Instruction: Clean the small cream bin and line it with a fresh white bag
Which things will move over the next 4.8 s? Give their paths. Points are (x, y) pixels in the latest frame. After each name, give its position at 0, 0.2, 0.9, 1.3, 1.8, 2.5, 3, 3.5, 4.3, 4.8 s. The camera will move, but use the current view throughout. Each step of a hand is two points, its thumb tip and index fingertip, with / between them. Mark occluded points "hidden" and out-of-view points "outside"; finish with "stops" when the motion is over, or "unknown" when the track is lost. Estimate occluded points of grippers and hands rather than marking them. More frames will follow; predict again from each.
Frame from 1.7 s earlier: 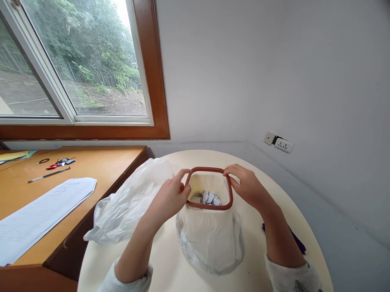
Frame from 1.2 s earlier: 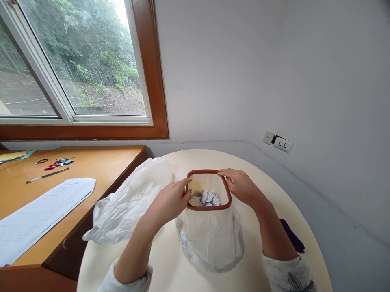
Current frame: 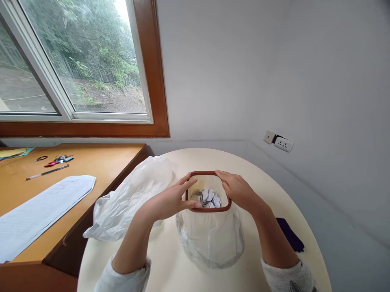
brown bin rim ring: (208, 191) (208, 191) (205, 198) (200, 170) (199, 168) (193, 157) stops
small cream bin: (209, 219) (209, 220) (205, 224) (200, 193) (200, 188) (195, 175) (192, 171) stops
white bag with paper trash: (210, 231) (210, 231) (205, 234) (202, 209) (200, 202) (196, 184) (193, 182) stops
purple cloth: (290, 235) (290, 235) (290, 235) (283, 233) (276, 235) (185, 226) stops
left hand: (200, 202)/(199, 178) (200, 202)/(199, 182) (202, 218)/(198, 224) (221, 178)/(215, 180) (200, 179)/(198, 181) (197, 166)/(195, 167) (191, 210)/(197, 194) outside/(197, 260) unknown
right hand: (226, 181)/(214, 172) (226, 181)/(215, 172) (272, 193)/(271, 174) (267, 230)/(267, 215) (262, 239)/(264, 221) (174, 231)/(182, 211) (214, 238)/(210, 216) outside/(224, 253) (237, 290)/(224, 254) (237, 288)/(224, 255)

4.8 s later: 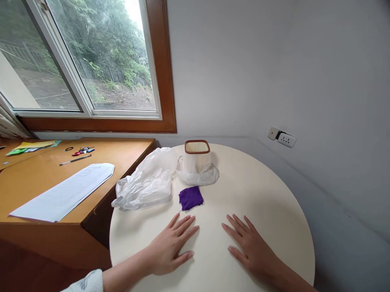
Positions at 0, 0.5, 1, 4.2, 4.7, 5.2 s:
brown bin rim ring: (197, 147) (197, 147) (197, 147) (225, 141) (249, 170) (246, 174)
small cream bin: (197, 160) (197, 160) (197, 160) hidden hidden (212, 182)
white bag with paper trash: (197, 169) (197, 169) (197, 169) hidden hidden (214, 204)
left hand: (191, 256)/(201, 227) (197, 216)/(202, 213) (200, 196)/(199, 200) unknown
right hand: (231, 248)/(222, 225) (226, 213)/(220, 211) (210, 163)/(209, 155) (228, 158)/(225, 158) (247, 180)/(245, 179) (245, 184)/(243, 183)

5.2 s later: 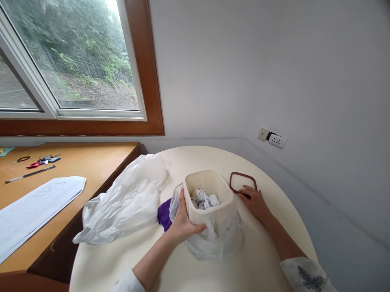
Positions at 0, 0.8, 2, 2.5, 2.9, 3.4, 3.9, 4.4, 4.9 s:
small cream bin: (210, 208) (210, 210) (210, 210) (210, 210) (210, 210) (210, 210) (212, 223) (214, 240) (209, 187)
white bag with paper trash: (211, 224) (210, 224) (218, 197) (216, 220) (218, 215) (226, 228) (227, 229) (226, 179) (286, 139)
left hand: (205, 225)/(181, 187) (180, 206)/(174, 193) (157, 182)/(158, 176) (130, 201)/(140, 200) (137, 189)/(138, 193) (173, 242)/(180, 226) (211, 202)/(217, 199) (218, 219)/(192, 178) (207, 185)/(199, 161)
right hand: (241, 193)/(239, 191) (231, 205)/(230, 208) (269, 166)/(266, 166) (302, 221)/(295, 197) (294, 193)/(282, 194) (268, 215)/(260, 212) (229, 208)/(229, 203) (224, 135)/(225, 138) (298, 62)/(307, 54)

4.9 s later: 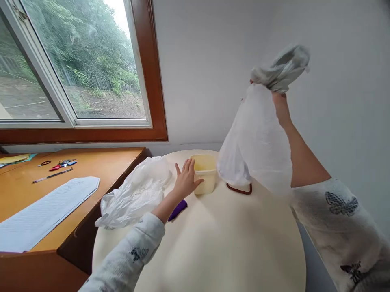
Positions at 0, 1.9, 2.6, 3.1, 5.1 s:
white bag with paper trash: (256, 138) (205, 211) (204, 201) (193, 215) hidden
right hand: (254, 88)/(262, 82) (204, 181)/(199, 169) (221, 158)/(223, 153) (226, 192)/(224, 155) unknown

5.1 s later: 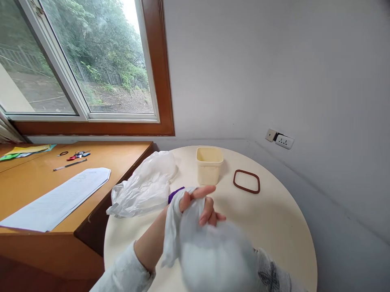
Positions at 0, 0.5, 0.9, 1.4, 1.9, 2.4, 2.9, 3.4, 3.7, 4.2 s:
white bag with paper trash: hidden (199, 222) (202, 213) (202, 209) (198, 199) (202, 201) (200, 204) (202, 205) (203, 212) (200, 209)

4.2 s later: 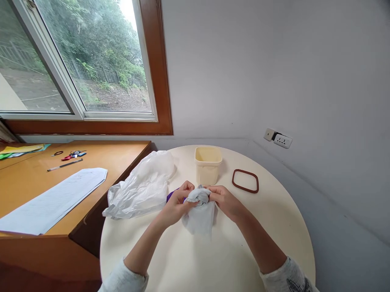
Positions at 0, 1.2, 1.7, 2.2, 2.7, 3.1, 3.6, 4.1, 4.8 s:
white bag with paper trash: (199, 211) (195, 211) (196, 218) (194, 222) (197, 223) (195, 226) (194, 226) (237, 200) (229, 156)
left hand: (201, 200)/(199, 208) (187, 181)/(192, 185) (189, 182)/(198, 189) (183, 179)/(189, 185) (182, 180)/(181, 197) (182, 180)/(178, 198) (183, 179)/(189, 185) (185, 183)/(189, 189) (194, 206)/(192, 194)
right hand: (207, 198)/(205, 202) (201, 202)/(195, 197) (197, 226)/(188, 205) (196, 229)/(192, 215) (195, 217)/(190, 210) (196, 224)/(190, 206) (199, 238)/(188, 209) (246, 194)/(232, 205) (225, 151)/(226, 151)

